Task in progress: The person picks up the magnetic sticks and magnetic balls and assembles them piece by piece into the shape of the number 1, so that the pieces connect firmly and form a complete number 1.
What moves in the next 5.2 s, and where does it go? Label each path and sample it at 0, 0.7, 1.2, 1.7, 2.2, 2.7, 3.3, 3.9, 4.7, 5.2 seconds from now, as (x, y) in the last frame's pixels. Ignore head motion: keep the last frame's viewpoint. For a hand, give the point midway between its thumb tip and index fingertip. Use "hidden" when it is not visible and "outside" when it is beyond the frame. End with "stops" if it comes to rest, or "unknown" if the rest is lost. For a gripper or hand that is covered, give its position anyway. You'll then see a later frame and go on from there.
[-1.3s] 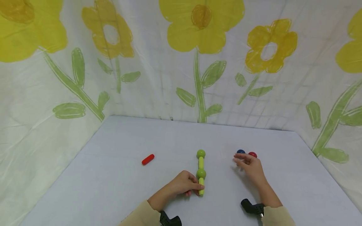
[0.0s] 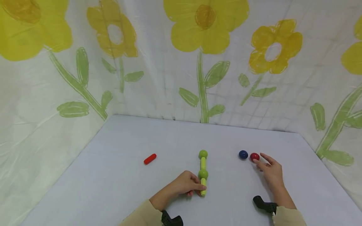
red magnetic ball: (255, 157) (255, 157) (255, 157) (255, 157) (255, 158) (255, 158) (254, 157) (239, 163) (224, 171) (215, 176)
left hand: (201, 189) (202, 189) (201, 189) (201, 189) (201, 189) (201, 189) (201, 187) (201, 185) (201, 181) (202, 181)
right hand: (256, 157) (255, 157) (254, 157) (254, 158) (254, 158) (254, 158) (252, 158) (238, 163) (222, 172) (212, 177)

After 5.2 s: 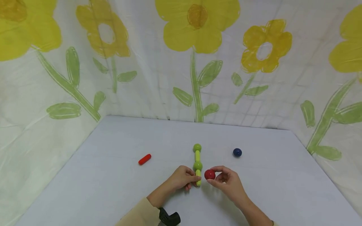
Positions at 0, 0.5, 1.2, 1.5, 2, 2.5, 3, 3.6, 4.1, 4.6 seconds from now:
red magnetic ball: (210, 175) (205, 180) (200, 188) stops
left hand: (197, 180) (197, 180) (196, 180) (197, 180) (197, 180) (197, 180) (196, 180) (177, 159) (162, 150) (142, 149)
right hand: (207, 175) (202, 181) (198, 191) stops

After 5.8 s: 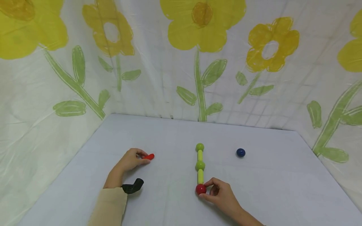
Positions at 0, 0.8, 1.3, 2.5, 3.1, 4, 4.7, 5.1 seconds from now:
green magnetic stick-and-ball chain: (200, 166) (201, 163) (200, 161) (201, 158) stops
red magnetic ball: (201, 189) (201, 185) (202, 183) (201, 180) stops
red magnetic stick: (149, 158) (151, 154) (164, 159) (186, 181) (190, 189) (195, 190) (198, 192) (200, 192)
left hand: (146, 160) (149, 157) (162, 161) (184, 182) (188, 190) (193, 189) (196, 192) (199, 193)
right hand: (199, 191) (200, 188) (200, 185) (201, 177) stops

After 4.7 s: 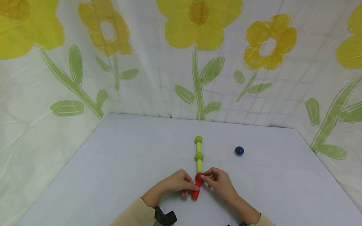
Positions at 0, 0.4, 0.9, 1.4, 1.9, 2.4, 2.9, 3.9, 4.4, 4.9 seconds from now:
right hand: (200, 176) (199, 176) (199, 176) (200, 176) (200, 176) (204, 171) (225, 151) (240, 147) (238, 149) (236, 150)

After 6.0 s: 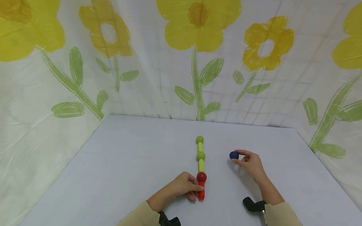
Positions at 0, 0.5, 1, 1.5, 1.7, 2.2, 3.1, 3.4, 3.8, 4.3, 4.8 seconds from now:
blue magnetic ball: (234, 156) (229, 162) (221, 175) (214, 184) (212, 185) (210, 191) (203, 199) stops
right hand: (232, 156) (227, 163) (218, 176) (211, 184) (210, 186) (206, 191) (200, 199) stops

